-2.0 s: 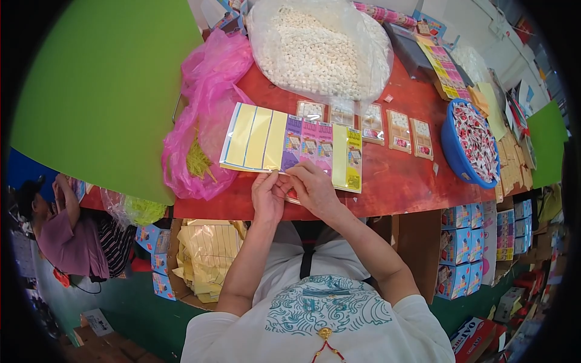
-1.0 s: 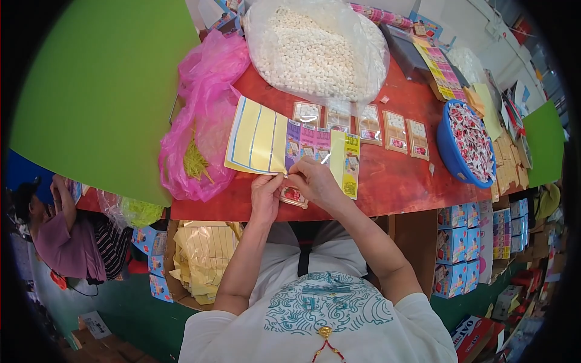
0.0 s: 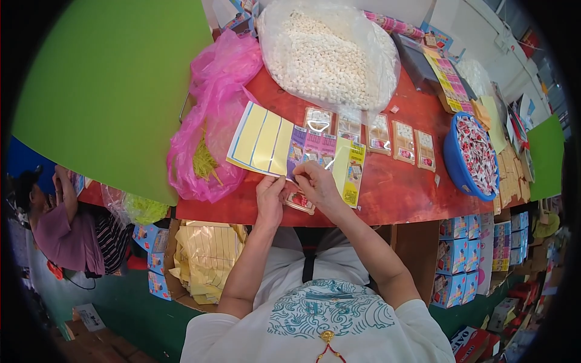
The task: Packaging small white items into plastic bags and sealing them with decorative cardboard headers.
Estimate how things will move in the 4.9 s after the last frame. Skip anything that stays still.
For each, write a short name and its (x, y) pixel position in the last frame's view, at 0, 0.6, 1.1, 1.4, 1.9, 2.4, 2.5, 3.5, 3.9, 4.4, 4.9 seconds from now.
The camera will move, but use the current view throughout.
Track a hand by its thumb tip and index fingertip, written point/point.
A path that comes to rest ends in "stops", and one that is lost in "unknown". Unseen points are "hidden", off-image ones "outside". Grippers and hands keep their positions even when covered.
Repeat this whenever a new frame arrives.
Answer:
yellow sticker backing sheet: (296, 152) (296, 152) (292, 153) (305, 159) (309, 133) (298, 57) stops
purple label sticker: (296, 152) (296, 153) (302, 154) (312, 157) (387, 124) (420, 174) (394, 167) (317, 189) (354, 194) (321, 183) (309, 184)
yellow label sticker: (354, 173) (349, 174) (355, 171) (356, 195) (341, 188) (346, 67) stops
left hand: (283, 176)/(289, 170) (288, 184)/(294, 177) (276, 177)/(284, 170) (285, 173)/(287, 161) (276, 128)/(277, 117) (313, 94)/(297, 70) (341, 159)/(332, 113) (309, 174)/(324, 166) (276, 181)/(274, 165) (308, 215)/(306, 199) (303, 216)/(304, 204)
right hand: (298, 175)/(298, 173) (298, 183)/(300, 182) (316, 166)/(313, 168) (313, 174)/(310, 175) (426, 148)/(422, 138) (436, 177)/(432, 169) (408, 170)/(402, 163) (334, 188)/(336, 183) (361, 190)/(360, 192) (327, 174)/(328, 178) (311, 176)/(313, 177)

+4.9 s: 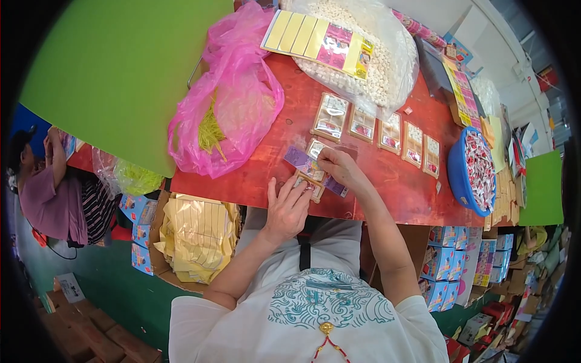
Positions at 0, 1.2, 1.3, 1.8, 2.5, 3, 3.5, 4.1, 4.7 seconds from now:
purple label sticker: (315, 172) (309, 172) (306, 169) (304, 167) (312, 172) (318, 178) (320, 182) (323, 188) (324, 198)
small tray of white candies: (312, 171) (312, 171) (312, 171) (312, 171) (315, 165) (319, 171) (323, 173) (325, 178) (323, 188)
left hand: (306, 204)/(310, 191) (308, 202)/(310, 189) (310, 198)/(311, 184) (315, 196)/(312, 174) (318, 200)/(311, 174) (318, 206)/(313, 180) (316, 206)/(315, 182) (308, 182)/(311, 162) (314, 192)/(319, 184)
right hand: (319, 163)/(320, 164) (317, 165)/(318, 162) (317, 164)/(317, 162) (319, 164)/(319, 162) (330, 153)/(332, 146) (333, 149)/(337, 151) (333, 160)/(332, 157) (339, 164)/(338, 158) (342, 172)/(335, 160)

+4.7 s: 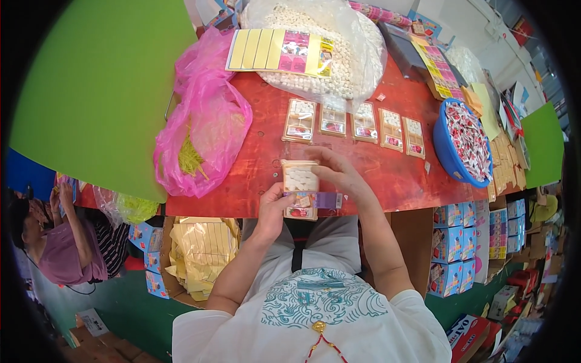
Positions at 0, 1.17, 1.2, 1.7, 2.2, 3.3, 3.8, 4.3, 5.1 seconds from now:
purple label sticker: (303, 200) (301, 237) (300, 238) (300, 241) (300, 230) (330, 230) (402, 251) hidden hidden
small tray of white candies: (300, 190) (284, 239) (284, 240) (283, 239) (285, 232) (333, 215) (406, 250) hidden hidden
small tray of white candies: (300, 121) (300, 121) (300, 121) (300, 121) (300, 121) (300, 121) (300, 121) (302, 113) (293, 139)
left hand: (294, 195)/(298, 186) (275, 221)/(284, 234) (276, 223)/(284, 234) (280, 225)/(290, 232) (276, 218)/(282, 227) (320, 226)/(325, 214) (319, 188)/(323, 180) (312, 141)/(310, 117) (307, 168)/(298, 143)
right hand: (314, 171)/(307, 161) (307, 233)/(309, 227) (307, 233)/(308, 227) (305, 233)/(305, 228) (314, 222)/(317, 198) (335, 227)/(329, 214) (408, 251)/(408, 246) (399, 245)/(409, 241) (332, 100)/(334, 88)

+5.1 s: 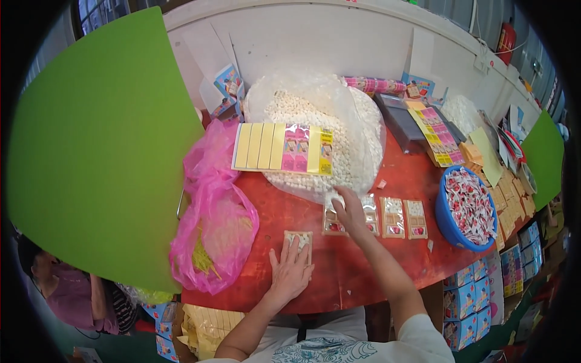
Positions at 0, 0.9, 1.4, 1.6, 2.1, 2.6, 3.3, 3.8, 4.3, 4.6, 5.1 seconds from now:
yellow sticker backing sheet: (279, 147) (283, 187) (299, 226) (302, 231) (305, 242) (309, 248) (306, 250) (305, 250) (301, 246) (303, 238) (278, 160)
small tray of white candies: (298, 247) (297, 278) stops
yellow label sticker: (326, 152) (326, 213) (338, 256) (339, 263) (347, 270) (354, 276) (355, 277) (354, 277) (350, 278) (356, 272) (439, 261)
left hand: (312, 269)/(304, 246) (300, 236)/(308, 234) (302, 274)/(309, 275) (303, 276)/(311, 276) (313, 284)/(322, 284) (323, 292)/(330, 293) (328, 297)/(335, 296) (326, 298)/(333, 296) (319, 285)/(324, 273) (305, 270)/(308, 254) (279, 187)/(280, 171)
right hand: (335, 201)/(336, 188) (329, 210)/(330, 199) (340, 256)/(343, 241) (343, 260)/(345, 247) (353, 266)/(352, 258) (336, 296)/(340, 294) (337, 299)/(339, 296) (339, 298)/(339, 296) (336, 296)/(337, 295) (364, 291)/(360, 293) (445, 286)/(442, 279)

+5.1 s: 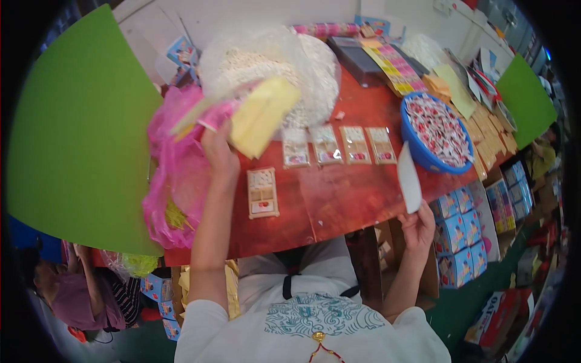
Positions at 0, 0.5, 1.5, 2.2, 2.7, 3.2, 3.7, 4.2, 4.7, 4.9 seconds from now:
small tray of white candies: (262, 192) (262, 192) (262, 192) (268, 199) (270, 205) (270, 204) (270, 204) (271, 204) (274, 205) (276, 204)
yellow label sticker: (409, 179) (333, 205) (285, 226) (306, 202) (271, 204) (273, 208) (271, 208) (273, 210) stops
left hand: (225, 123)/(225, 110) (323, 232)/(326, 197) (264, 221)/(273, 209) (281, 223)/(278, 207) (277, 235)/(276, 222) (277, 237)/(276, 225) (280, 231)/(275, 215) (284, 230)/(272, 211) (287, 234)/(274, 212) (288, 234)/(275, 212)
right hand: (421, 206)/(416, 199) (347, 215)/(341, 214) (301, 222)/(302, 218) (317, 199)/(316, 202) (280, 197)/(282, 198) (282, 199)/(285, 198) (281, 200)/(283, 198) (283, 185)/(284, 179) (274, 185)/(280, 181) (273, 182)/(280, 181)

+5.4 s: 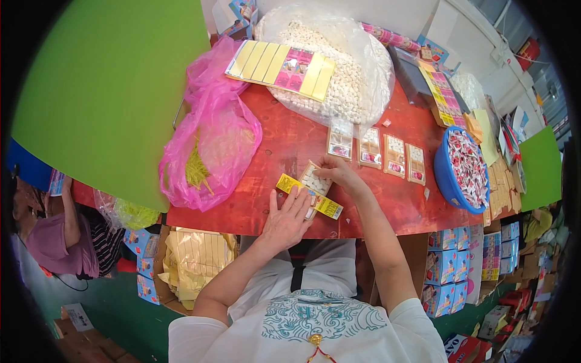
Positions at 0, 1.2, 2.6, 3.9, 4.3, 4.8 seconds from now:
small tray of white candies: (312, 188) (309, 202) (303, 188) (302, 193) (286, 189) (287, 186)
yellow label sticker: (310, 197) (313, 210) (311, 191) (308, 190) (291, 188) (289, 187)
left hand: (309, 222)/(308, 197) (302, 203)/(306, 197) (299, 194)/(300, 184) (287, 200)/(291, 187) (274, 195)/(268, 181) (271, 203)/(261, 181)
right hand: (316, 173)/(315, 170) (312, 178)/(309, 175) (316, 204)/(321, 188) (323, 203)/(319, 197) (330, 204)/(328, 189) (317, 189)/(311, 177)

